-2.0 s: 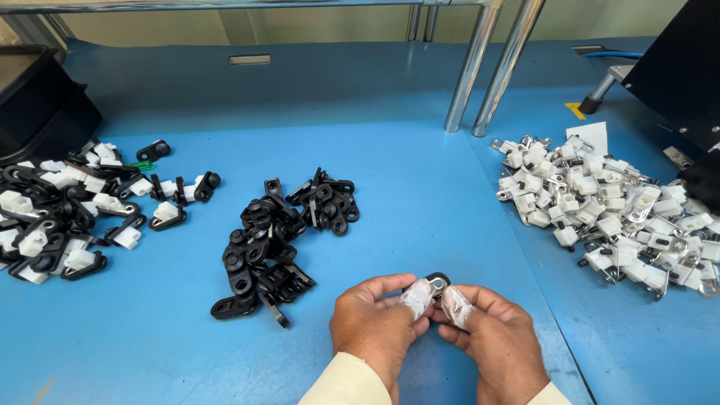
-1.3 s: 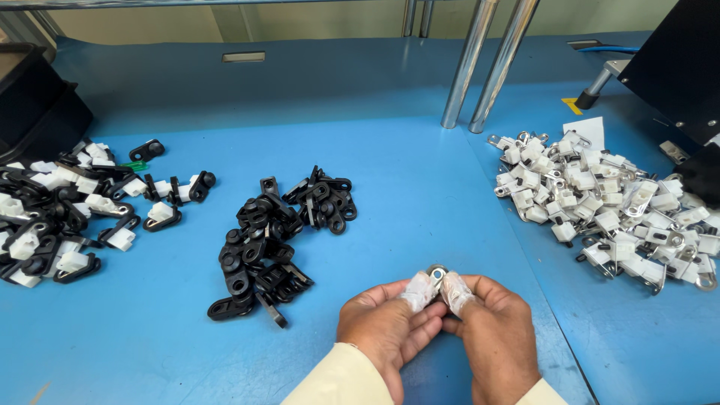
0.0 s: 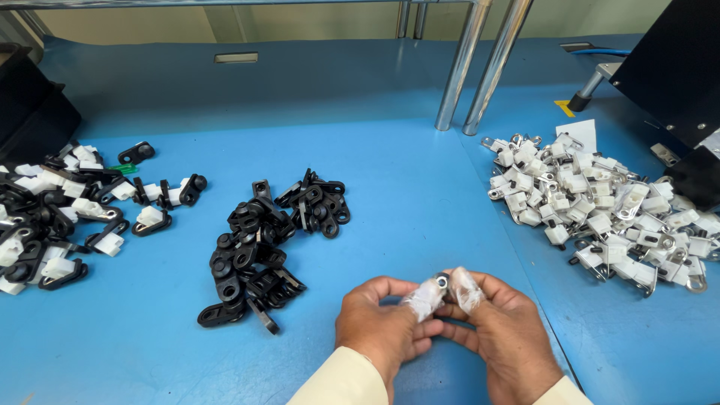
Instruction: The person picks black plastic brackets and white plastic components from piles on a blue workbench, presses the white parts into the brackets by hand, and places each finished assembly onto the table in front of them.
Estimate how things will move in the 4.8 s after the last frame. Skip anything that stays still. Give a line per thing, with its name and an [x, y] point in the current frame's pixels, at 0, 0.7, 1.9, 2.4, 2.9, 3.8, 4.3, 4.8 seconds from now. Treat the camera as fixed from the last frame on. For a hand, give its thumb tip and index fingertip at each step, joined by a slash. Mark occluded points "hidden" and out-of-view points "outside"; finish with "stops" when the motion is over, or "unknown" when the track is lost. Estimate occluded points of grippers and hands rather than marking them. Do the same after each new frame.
black bracket with white insert assembly: [440, 286] [404, 295] hidden hidden hidden hidden hidden hidden
black plastic bracket: [328, 225] [328, 225] [328, 225] [351, 226] [402, 319] [415, 319] [413, 321] [419, 325]
white plastic component with metal tab: [496, 145] [496, 145] [496, 145] [496, 145] [496, 145] [457, 243] [462, 253] [445, 261]
left hand: [424, 296]/[422, 293] [392, 322]/[401, 294] outside [293, 257]/[297, 258] [363, 314]/[380, 294] [384, 320]/[391, 308] [375, 335]/[380, 312] [393, 327]/[390, 322]
right hand: [458, 274]/[444, 286] [429, 274]/[423, 292] [374, 291]/[364, 282] [329, 250]/[344, 242] [500, 152]/[501, 139] [471, 269]/[463, 252] [457, 266]/[462, 243] [443, 273]/[446, 250]

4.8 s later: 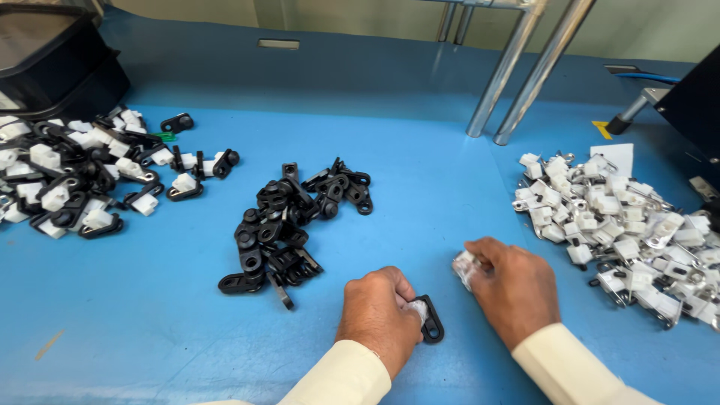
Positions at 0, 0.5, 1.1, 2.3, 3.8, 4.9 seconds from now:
black plastic bracket: [431, 321] [473, 319] [471, 305] [482, 297] [472, 296] [457, 298]
white plastic component with metal tab: [464, 263] [486, 300] [485, 311] [504, 297] [477, 301] [472, 303]
left hand: [415, 310]/[413, 305] [453, 303]/[449, 310] [453, 307]/[453, 301] [478, 320]/[466, 293] [463, 331]/[464, 317] [462, 328]/[461, 316]
right hand: [467, 269]/[473, 247] [483, 310]/[489, 289] [501, 336]/[483, 295] [506, 296]/[492, 286] [489, 308]/[478, 316] [481, 319]/[469, 322]

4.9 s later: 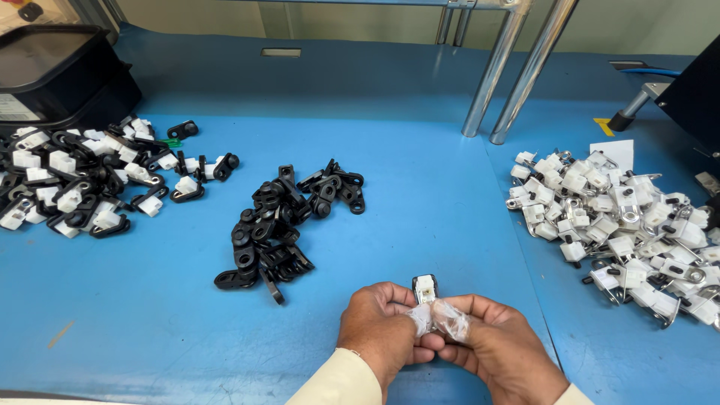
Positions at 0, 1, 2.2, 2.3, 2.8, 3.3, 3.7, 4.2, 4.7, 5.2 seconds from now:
black plastic bracket: [419, 287] [414, 262] [350, 263] [358, 261] [394, 254] [395, 258] [387, 262] [395, 250] [397, 251] [405, 250]
white plastic component with metal tab: [425, 289] [422, 263] [363, 264] [370, 262] [392, 264] [397, 266] [396, 266] [392, 256] [394, 255] [403, 255]
left hand: [420, 314]/[422, 304] [424, 273]/[420, 276] [348, 279]/[357, 255] [351, 276]/[361, 254] [380, 274]/[386, 269] [376, 287]/[384, 266] [381, 281]/[383, 264] [384, 265]/[391, 267] [384, 260]/[389, 265] [386, 267]/[390, 262]
right hand: [445, 307]/[435, 311] [449, 283]/[435, 287] [389, 256]/[376, 256] [392, 248]/[381, 254] [413, 264]/[407, 265] [420, 256]/[410, 263] [408, 255]/[405, 263] [423, 242]/[411, 263] [425, 247]/[409, 263] [423, 258]/[412, 263]

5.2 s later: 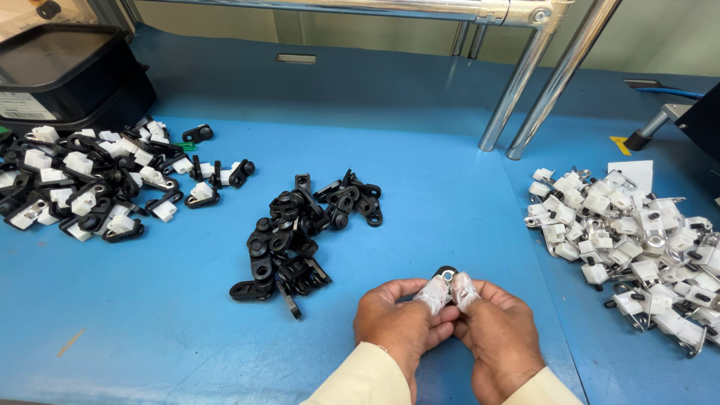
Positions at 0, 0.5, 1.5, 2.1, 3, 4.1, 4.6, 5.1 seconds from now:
black plastic bracket: [444, 276] [444, 272] [424, 275] [436, 279] [374, 272] [395, 294] [247, 240] [108, 189]
white plastic component with metal tab: [442, 281] [441, 278] [424, 284] [443, 286] [378, 275] [400, 302] [194, 183] [30, 147]
left hand: [428, 295]/[430, 288] [431, 294]/[436, 290] [422, 283]/[427, 298] [440, 311]/[426, 274] [376, 294]/[370, 264] [390, 313]/[395, 283] [175, 195]/[175, 171] [76, 163]/[66, 141]
right hand: [461, 284]/[449, 288] [460, 294]/[446, 292] [455, 289]/[437, 302] [464, 278]/[450, 271] [408, 275]/[397, 268] [416, 280]/[410, 280] [419, 301]/[414, 296] [409, 296]/[407, 293]

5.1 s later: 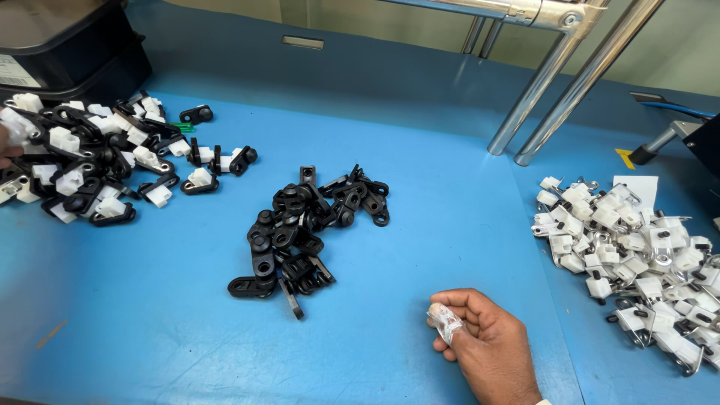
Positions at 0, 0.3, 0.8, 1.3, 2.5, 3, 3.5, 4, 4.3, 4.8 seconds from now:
black plastic bracket: [123, 175] [25, 133] stops
white plastic component with metal tab: [16, 119] [29, 126] stops
black plastic bracket: hidden hidden hidden hidden [388, 277] [397, 322] [407, 313] [441, 316] [430, 296] [432, 291]
white plastic component with metal tab: hidden hidden hidden [547, 185] [452, 300] [457, 294] [454, 283] [454, 301] [445, 298] [442, 296]
left hand: [69, 141]/[58, 115] [69, 149]/[51, 120] [234, 174]/[235, 147] [267, 240]/[276, 216] [374, 257]/[380, 243] [389, 310]/[385, 303] [396, 302]/[389, 302] [425, 303]/[421, 303] [422, 301]/[418, 307] [426, 304]/[421, 296]
right hand: [433, 310]/[430, 306] [445, 318]/[437, 305] [581, 208]/[578, 183] [546, 186]/[543, 172] [455, 315]/[447, 277] [456, 312]/[462, 269] [457, 293]/[463, 262] [457, 309]/[460, 285] [450, 312]/[455, 279] [444, 303]/[446, 278]

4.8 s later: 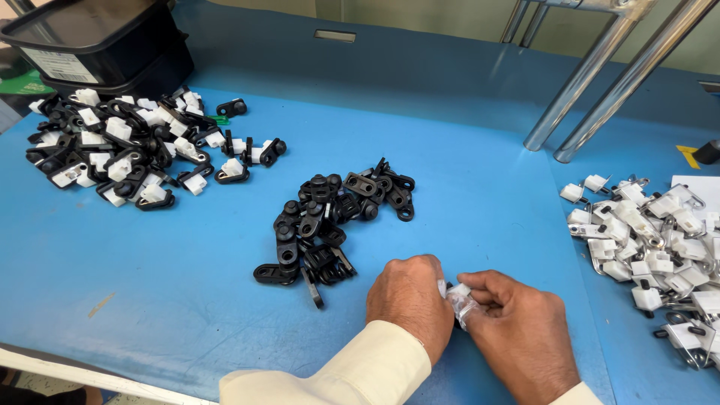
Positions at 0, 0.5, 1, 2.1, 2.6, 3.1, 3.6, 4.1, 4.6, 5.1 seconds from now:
black plastic bracket: [450, 288] [453, 293] [449, 290] [412, 297] [417, 318] [420, 313] [410, 312] [409, 322] [416, 324] [422, 319]
white plastic component with metal tab: [460, 294] [468, 294] [464, 292] [422, 297] [425, 313] [428, 311] [419, 311] [415, 325] [423, 325] [432, 325]
left hand: [442, 301]/[437, 292] [461, 314]/[441, 287] [453, 309]/[434, 284] [418, 323]/[420, 277] [421, 349]/[436, 290] [417, 352]/[431, 287] [402, 349]/[414, 290] [407, 354]/[414, 299] [404, 360]/[421, 304] [404, 355]/[418, 316]
right hand: [461, 301]/[466, 275] [484, 300]/[472, 278] [474, 288]/[464, 292] [457, 296]/[447, 306] [435, 310]/[438, 335] [446, 313]/[441, 323] [443, 312]/[428, 319] [438, 329]/[429, 331] [445, 325]/[431, 331] [459, 331]/[448, 324]

